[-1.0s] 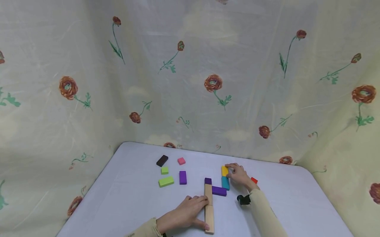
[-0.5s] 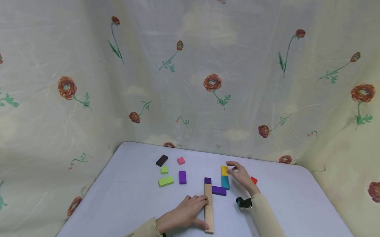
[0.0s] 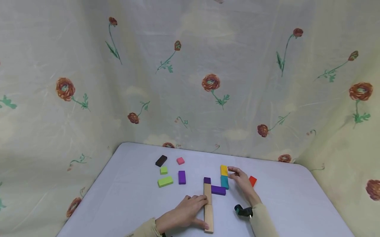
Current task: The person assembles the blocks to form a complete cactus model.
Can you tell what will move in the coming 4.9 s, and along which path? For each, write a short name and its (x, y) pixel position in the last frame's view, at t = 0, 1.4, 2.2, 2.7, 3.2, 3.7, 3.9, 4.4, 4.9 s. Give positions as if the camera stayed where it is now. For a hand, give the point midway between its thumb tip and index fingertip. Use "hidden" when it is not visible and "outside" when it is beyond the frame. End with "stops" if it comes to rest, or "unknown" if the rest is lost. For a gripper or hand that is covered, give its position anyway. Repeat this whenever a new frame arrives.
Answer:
bright purple rectangular block: (182, 177) (182, 177) (182, 177) (183, 176) (195, 170) (204, 169) (204, 169) (206, 170) (207, 171)
left hand: (212, 208) (189, 172) (186, 172) (188, 172) (199, 166) (207, 165) (208, 165) (210, 166) (210, 167)

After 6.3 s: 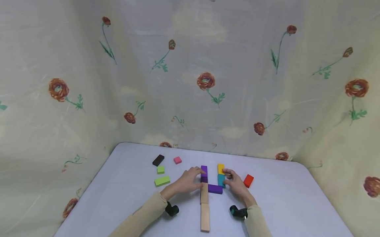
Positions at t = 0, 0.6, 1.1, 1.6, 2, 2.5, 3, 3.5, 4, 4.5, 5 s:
red rectangular block: (248, 180) (248, 180) (248, 180) (248, 180) (248, 180) (248, 181) (247, 180) (246, 179) (237, 175) (223, 167) (214, 160)
left hand: (208, 176) (208, 197) stops
right hand: (225, 172) (225, 172) (227, 170) (242, 164) (250, 170) (251, 176) (249, 177) (247, 176) (240, 172) (226, 163) (217, 157)

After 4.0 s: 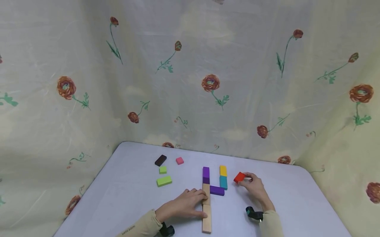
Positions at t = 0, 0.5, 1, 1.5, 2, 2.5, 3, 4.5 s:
red rectangular block: (239, 178) (225, 169) (216, 162) (214, 163) (213, 162) (213, 162) (207, 161) (207, 162)
right hand: (242, 174) (228, 166) (219, 159) (217, 160) (216, 158) (216, 159) (211, 157) (210, 159)

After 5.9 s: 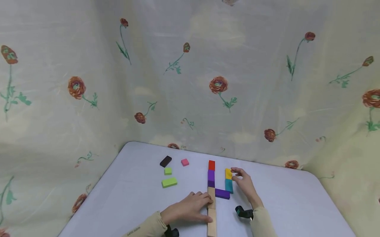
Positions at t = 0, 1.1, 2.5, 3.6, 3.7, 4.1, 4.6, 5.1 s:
small pink block: (185, 162) (185, 162) (186, 163) (206, 157) (207, 157) (210, 157) stops
left hand: (216, 206) (208, 179) (190, 160) (208, 155) (209, 155) (212, 156) stops
right hand: (233, 169) (232, 176) stops

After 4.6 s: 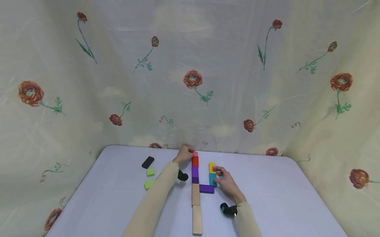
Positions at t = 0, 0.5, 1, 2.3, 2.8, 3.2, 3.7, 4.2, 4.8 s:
dark brown rectangular block: (148, 162) (148, 162) (148, 162) (148, 162) (148, 162) (149, 161) (154, 159) (165, 162) (178, 172)
left hand: (198, 151) (198, 151) (192, 152) (175, 165) (153, 158) (155, 159) (160, 157) (171, 159) (183, 167)

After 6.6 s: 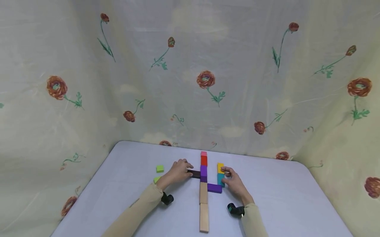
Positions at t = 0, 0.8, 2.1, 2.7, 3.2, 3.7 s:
long lime green block: (157, 180) (157, 180) (165, 179) (175, 171) (181, 164) (186, 163)
left hand: (197, 168) (171, 171) (172, 175) (180, 168) (186, 161) (190, 160)

